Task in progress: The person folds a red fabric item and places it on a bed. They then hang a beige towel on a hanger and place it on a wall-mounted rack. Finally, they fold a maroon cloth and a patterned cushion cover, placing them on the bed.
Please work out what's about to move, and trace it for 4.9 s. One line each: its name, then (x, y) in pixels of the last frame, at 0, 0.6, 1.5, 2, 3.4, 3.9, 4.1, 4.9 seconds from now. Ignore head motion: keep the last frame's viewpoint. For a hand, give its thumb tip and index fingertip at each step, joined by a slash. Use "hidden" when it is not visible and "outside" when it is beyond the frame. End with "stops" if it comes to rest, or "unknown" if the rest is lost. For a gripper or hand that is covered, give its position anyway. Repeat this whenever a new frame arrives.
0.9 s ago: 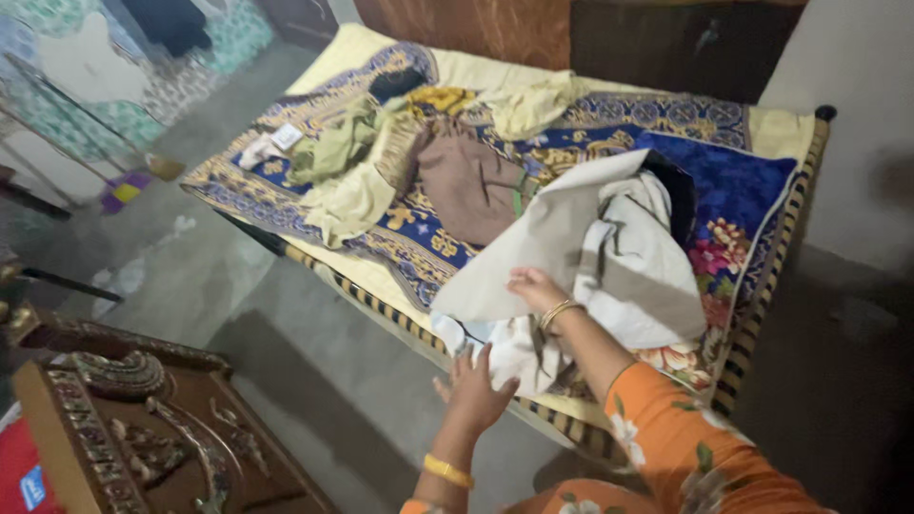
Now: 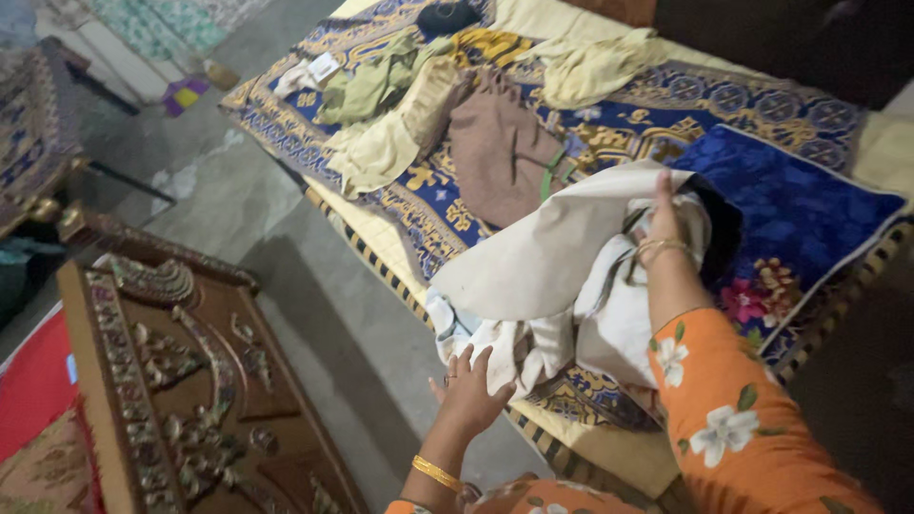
bundle of pale clothes and cream-black sheet: (578, 278) (576, 276) (571, 264) (494, 299) (471, 288) (460, 224) (452, 220) (387, 237)
left hand: (514, 390)/(487, 349) (476, 406)/(448, 374) (512, 396)/(483, 363) (477, 350)/(407, 310) (463, 282)/(403, 223) (428, 321)/(389, 271) (425, 313)/(345, 314) (460, 324)/(423, 328)
right hand: (667, 175)/(661, 191) (638, 198)/(637, 196) (555, 265)/(560, 248) (440, 364)/(428, 339) (520, 339)/(551, 333) (535, 185)/(559, 189) (523, 124)/(537, 137) (313, 271)/(330, 265)

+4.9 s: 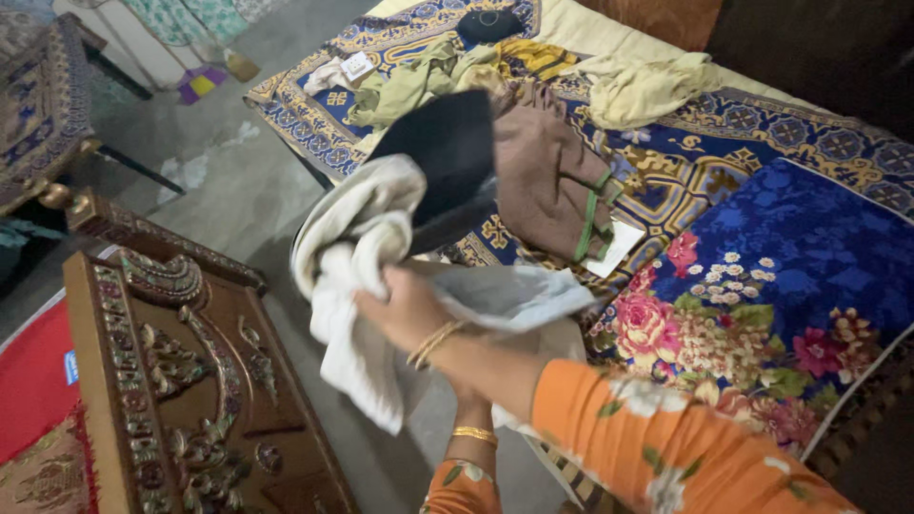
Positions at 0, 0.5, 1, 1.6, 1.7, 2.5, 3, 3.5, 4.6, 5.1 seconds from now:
bundle of pale clothes and cream-black sheet: (421, 257) (400, 334) (369, 297) (183, 264) (155, 260) (151, 112) (4, 126) (99, 287) (78, 275) (61, 279)
left hand: (484, 352)/(443, 351) (447, 356)/(423, 361) (403, 343)/(399, 343) (191, 340)/(208, 322) (146, 336)/(167, 315) (50, 136)/(78, 132) outside (106, 349)/(104, 368) (97, 289)/(83, 301) (91, 222)/(47, 224)
right hand: (354, 295)/(368, 288) (376, 412)/(390, 391) (565, 294)/(564, 321) (358, 200)/(346, 219) (325, 181)/(323, 200) (211, 66)/(239, 62) (28, 72)/(26, 38) (78, 311)/(38, 306) (113, 270)/(114, 260) (142, 230)/(138, 228)

